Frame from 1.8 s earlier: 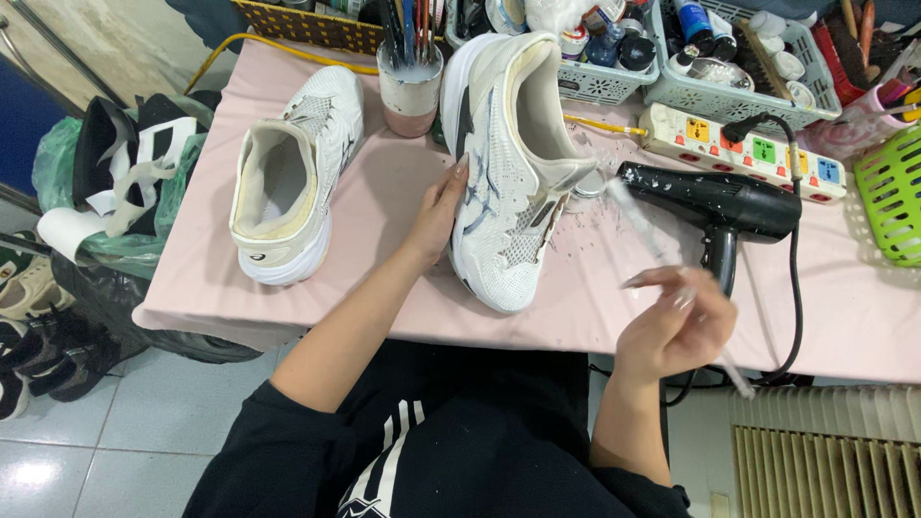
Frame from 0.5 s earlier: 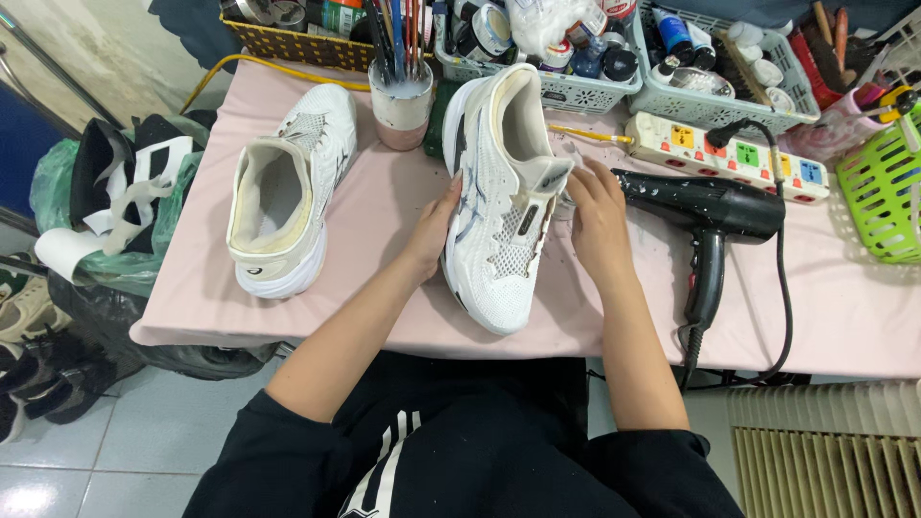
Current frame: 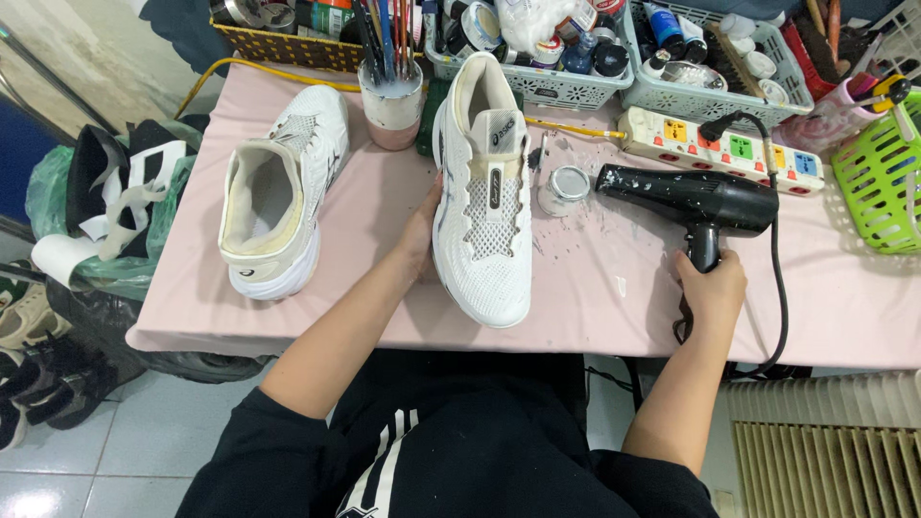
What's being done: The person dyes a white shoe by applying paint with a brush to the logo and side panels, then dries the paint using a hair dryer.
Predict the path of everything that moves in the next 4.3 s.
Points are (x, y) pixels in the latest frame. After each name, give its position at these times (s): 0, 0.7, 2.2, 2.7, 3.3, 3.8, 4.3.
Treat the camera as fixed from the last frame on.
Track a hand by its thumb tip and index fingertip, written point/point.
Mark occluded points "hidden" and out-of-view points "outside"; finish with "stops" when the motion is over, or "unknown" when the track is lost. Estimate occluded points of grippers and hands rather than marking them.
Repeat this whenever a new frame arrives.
black hair dryer: (699, 203) (776, 232) (734, 269) (758, 289) (749, 310) (741, 312) (753, 310)
right hand: (677, 255)/(712, 253) (743, 283)/(772, 284) (724, 293)/(772, 272) (742, 307)/(817, 284) (779, 348)/(800, 307) (784, 349)/(811, 305) (749, 325)/(826, 311)

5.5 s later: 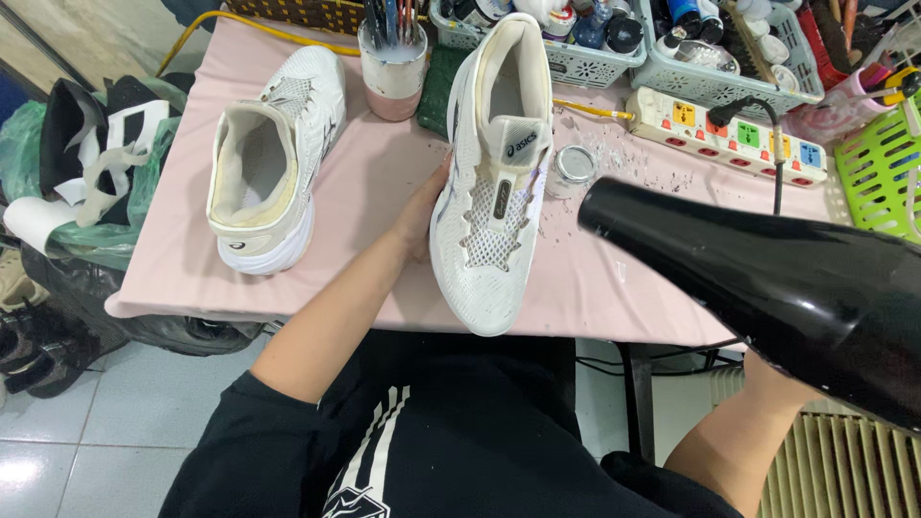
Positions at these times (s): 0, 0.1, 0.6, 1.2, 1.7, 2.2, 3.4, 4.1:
white sneaker with blue-grey logo: (494, 176) (496, 174) (490, 150) (490, 146) (482, 148) stops
black hair dryer: (777, 288) (781, 285) (772, 316) (779, 316) (764, 299) (723, 303) (732, 300) (744, 313)
left hand: (450, 157)/(489, 157) (449, 158)/(488, 157) (455, 154)/(469, 156) (451, 156)/(461, 143) (434, 144)/(459, 143) (431, 142)/(456, 140) stops
right hand: (786, 325)/(837, 300) (777, 318)/(840, 308) (808, 309)/(891, 295) (792, 322)/(870, 310) (775, 323)/(854, 311) (761, 303)/(836, 282) (797, 328)/(790, 286) (789, 324)/(823, 288)

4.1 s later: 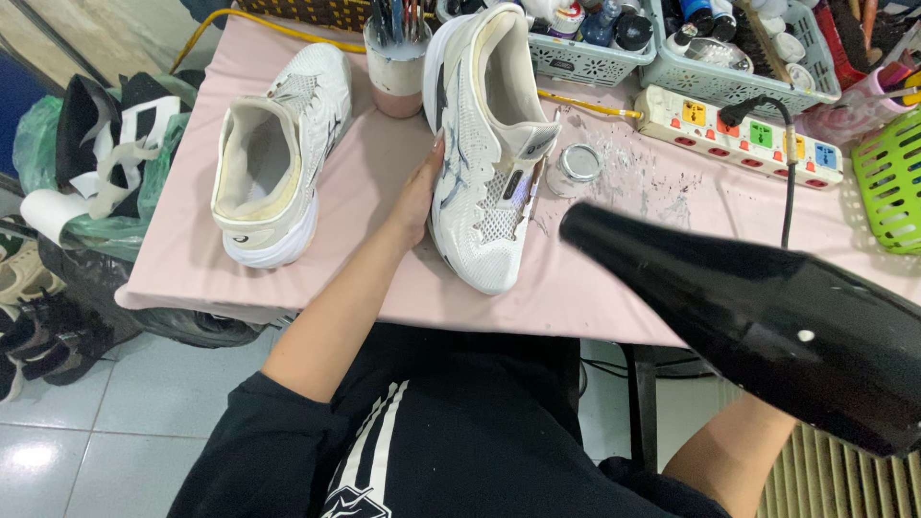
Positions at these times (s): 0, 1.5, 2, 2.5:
white sneaker with blue-grey logo: (486, 150) (466, 155) (462, 166) (455, 169)
black hair dryer: (755, 317) (764, 340) (760, 346) (767, 322)
left hand: (437, 142)/(459, 135) (425, 137)/(481, 142) (425, 145)/(476, 152) (433, 153)/(474, 151)
right hand: (802, 329)/(840, 292) (749, 341)/(804, 328) (780, 347)/(822, 314) (743, 329)/(847, 377)

